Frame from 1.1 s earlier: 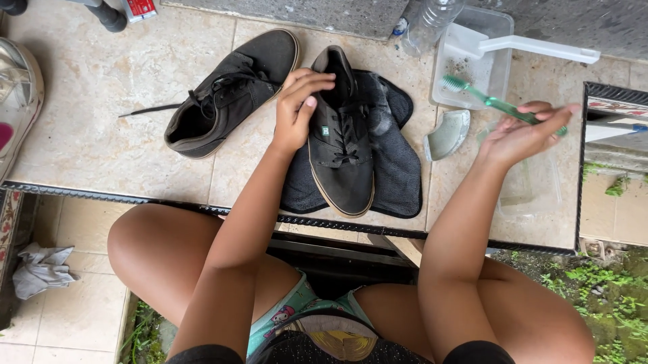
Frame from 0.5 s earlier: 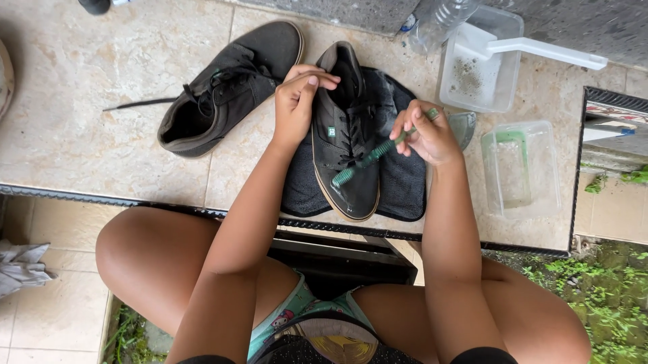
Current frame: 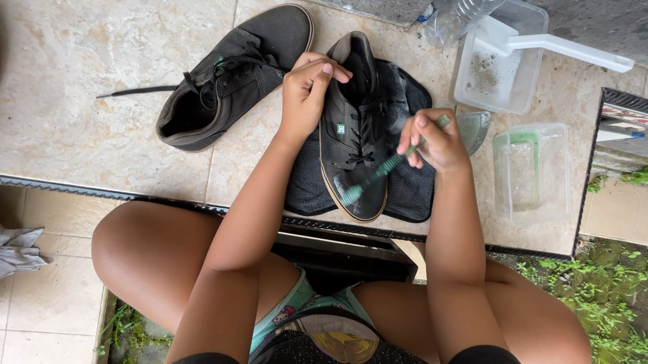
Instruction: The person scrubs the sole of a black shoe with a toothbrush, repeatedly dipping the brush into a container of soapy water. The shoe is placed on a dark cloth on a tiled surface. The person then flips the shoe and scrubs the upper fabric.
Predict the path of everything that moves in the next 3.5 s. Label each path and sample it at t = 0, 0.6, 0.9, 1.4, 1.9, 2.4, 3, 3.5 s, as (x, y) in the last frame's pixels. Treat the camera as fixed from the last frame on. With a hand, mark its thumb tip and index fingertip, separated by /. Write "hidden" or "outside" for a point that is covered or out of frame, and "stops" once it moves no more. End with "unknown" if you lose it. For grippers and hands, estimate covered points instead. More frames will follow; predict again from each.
green toothbrush: (395, 160) (387, 158) (396, 177) (401, 176) (409, 165) (427, 161) (426, 150) (547, 95)
right hand: (417, 119)/(413, 144) (420, 125)/(410, 150) (420, 138)/(414, 166) (428, 130)/(418, 164) (450, 108)/(434, 147) (469, 106)/(451, 142) (469, 100)/(451, 132) (606, 121)/(583, 113)

